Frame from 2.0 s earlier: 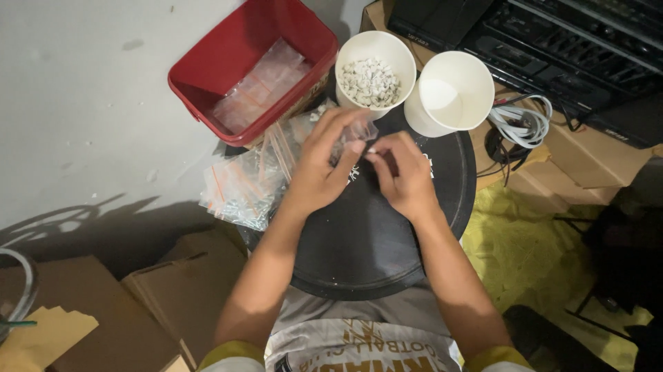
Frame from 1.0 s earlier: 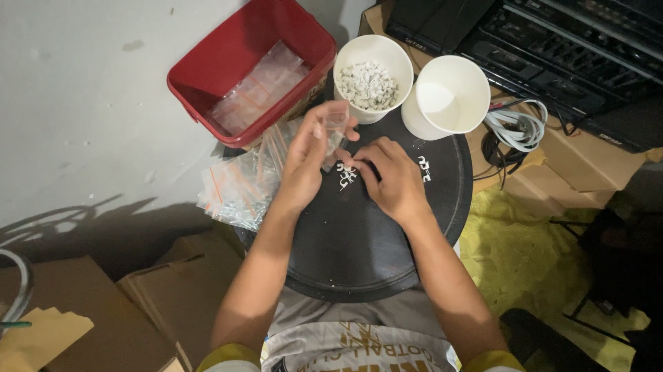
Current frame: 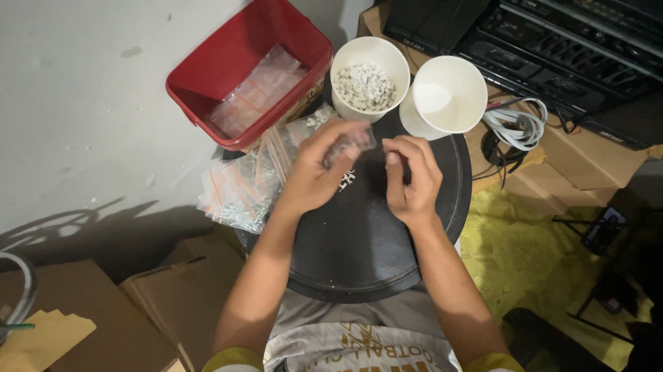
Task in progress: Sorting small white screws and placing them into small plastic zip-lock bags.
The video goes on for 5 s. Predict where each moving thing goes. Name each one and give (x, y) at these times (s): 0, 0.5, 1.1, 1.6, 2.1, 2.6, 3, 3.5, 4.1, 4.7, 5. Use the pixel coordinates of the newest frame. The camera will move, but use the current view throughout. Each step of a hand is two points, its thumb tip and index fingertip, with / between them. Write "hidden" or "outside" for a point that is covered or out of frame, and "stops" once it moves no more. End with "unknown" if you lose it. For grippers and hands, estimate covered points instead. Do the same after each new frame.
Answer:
small clear zip-lock bag: (350, 143) (335, 135) (359, 148) (342, 136) (332, 133) (359, 150) (355, 146) (338, 129) (361, 151) (332, 133) (339, 131)
small white screw clip: hidden (347, 155) (388, 145) hidden hidden hidden hidden hidden hidden hidden hidden
small white screw clip: hidden hidden hidden hidden (350, 164) (384, 146) hidden hidden hidden hidden hidden
small white screw clip: hidden hidden hidden hidden hidden hidden hidden (347, 158) (383, 148) hidden hidden
left hand: (357, 147)/(367, 122) (321, 128)/(341, 105) (373, 156)/(376, 127) (339, 140)/(354, 116) (315, 130)/(337, 105) (371, 158)/(375, 133) (360, 149)/(372, 127) (323, 131)/(345, 108) (375, 162)/(379, 134) (311, 133)/(337, 103) (328, 136)/(344, 108)
right hand: (395, 150)/(383, 140) (349, 156)/(350, 151) (396, 143)/(387, 139) (379, 154)/(375, 150) (357, 159)/(352, 159) (392, 143)/(387, 141) (386, 149)/(379, 145) (353, 162)/(348, 153) (395, 142)/(388, 142) (353, 162)/(342, 158) (346, 167)/(347, 164)

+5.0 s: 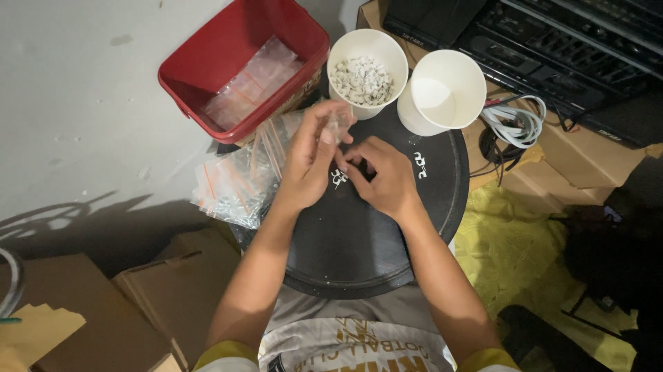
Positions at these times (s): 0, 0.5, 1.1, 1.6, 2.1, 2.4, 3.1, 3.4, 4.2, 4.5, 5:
small clear zip-lock bag: (336, 125) (357, 144) (337, 125) (352, 136) (352, 138) (340, 130) (341, 132) (349, 134) (346, 132) (330, 131) (335, 124)
small white screw clip: (346, 162) (378, 141) hidden hidden hidden hidden hidden hidden hidden hidden hidden
small white screw clip: hidden hidden (343, 177) (375, 146) hidden hidden hidden hidden hidden hidden hidden
left hand: (324, 130)/(341, 101) (371, 153)/(369, 116) (327, 130)/(336, 95) (361, 143)/(359, 104) (360, 144)/(361, 108) (338, 133)/(340, 97) (344, 137)/(347, 104) (356, 141)/(358, 109) (346, 138)/(354, 105) (308, 130)/(329, 95) (326, 130)/(336, 100)
right hand: (343, 162)/(344, 159) (387, 140)/(383, 141) (347, 182)/(345, 170) (383, 147)/(376, 144) (390, 145)/(386, 146) (342, 177)/(335, 175) (350, 167)/(345, 164) (347, 162)/(352, 160) (386, 149)/(378, 148) (332, 188)/(335, 175) (340, 174)/(340, 175)

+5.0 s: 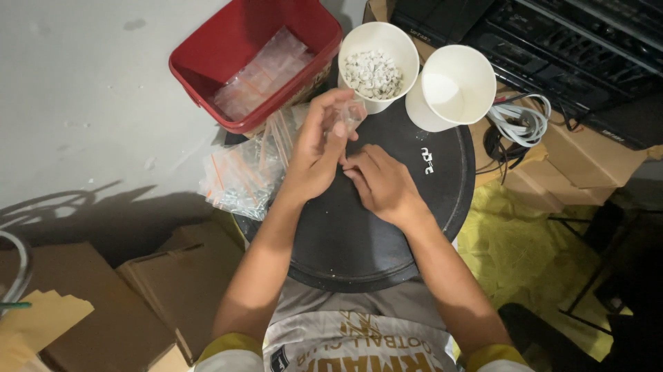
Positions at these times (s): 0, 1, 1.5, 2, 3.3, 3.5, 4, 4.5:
small clear zip-lock bag: (346, 117) (355, 122) (341, 113) (343, 113) (362, 128) (360, 124) (361, 126) (367, 134)
small white screw clip: hidden hidden hidden hidden (387, 128) (387, 127) (372, 144) (392, 136)
left hand: (337, 122)/(348, 92) (346, 126)/(362, 97) (324, 116)/(338, 89) (325, 114)/(337, 86) (363, 130)/(370, 97) (360, 127)/(366, 95) (365, 132)/(370, 99) (378, 144)/(378, 106)
right hand: (347, 168)/(348, 169) (375, 147)/(372, 146) (344, 150)/(348, 150) (335, 156)/(341, 147) (385, 144)/(391, 123) (383, 142)/(390, 119) (374, 144)/(376, 143) (400, 137)/(399, 155)

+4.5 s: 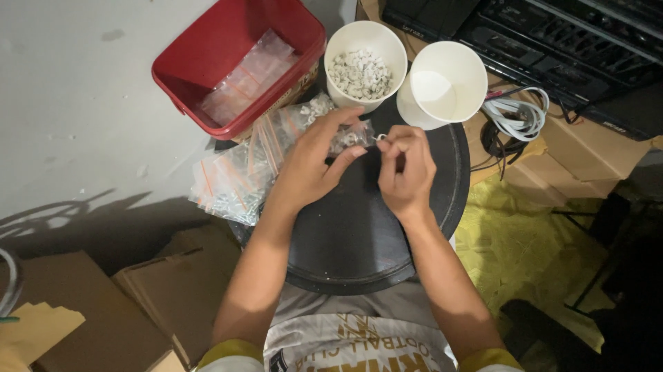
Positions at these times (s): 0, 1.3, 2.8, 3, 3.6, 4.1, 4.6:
small clear zip-lock bag: (353, 136) (363, 153) (365, 159) (362, 157) (361, 156) (366, 161) (369, 140)
left hand: (365, 147)/(363, 108) (358, 138)/(371, 134) (370, 150)/(369, 149) (366, 143)/(366, 148) (362, 142)/(363, 150) (367, 144)/(370, 150) (366, 145)/(369, 125)
right hand: (388, 138)/(388, 156) (383, 145)/(380, 143) (376, 147)/(375, 148) (375, 147)/(374, 147) (372, 148)/(369, 146) (382, 144)/(374, 145) (372, 150)/(373, 144)

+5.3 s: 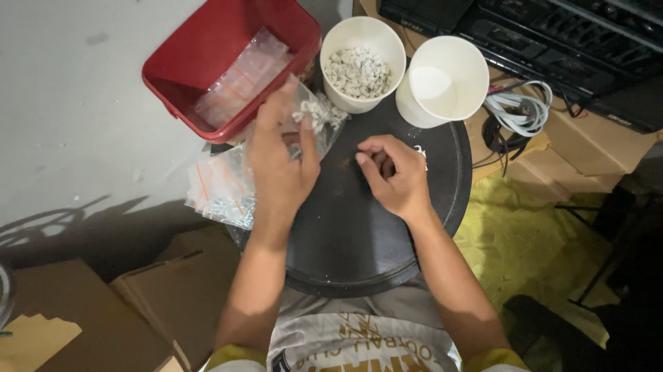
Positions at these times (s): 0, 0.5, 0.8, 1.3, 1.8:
small clear zip-lock bag: (306, 110) (317, 113) stops
small bunch of white screw clips: (422, 156) (422, 156) (422, 156) (401, 159) (382, 168)
left hand: (304, 114)/(284, 85) (318, 120)/(305, 98) (309, 122)/(301, 101) (320, 127)/(325, 114) (332, 148)/(325, 114)
right hand: (361, 155)/(361, 149) (340, 177)/(332, 162) (382, 171)/(380, 161) (401, 161)/(397, 145) (380, 88)/(367, 77)

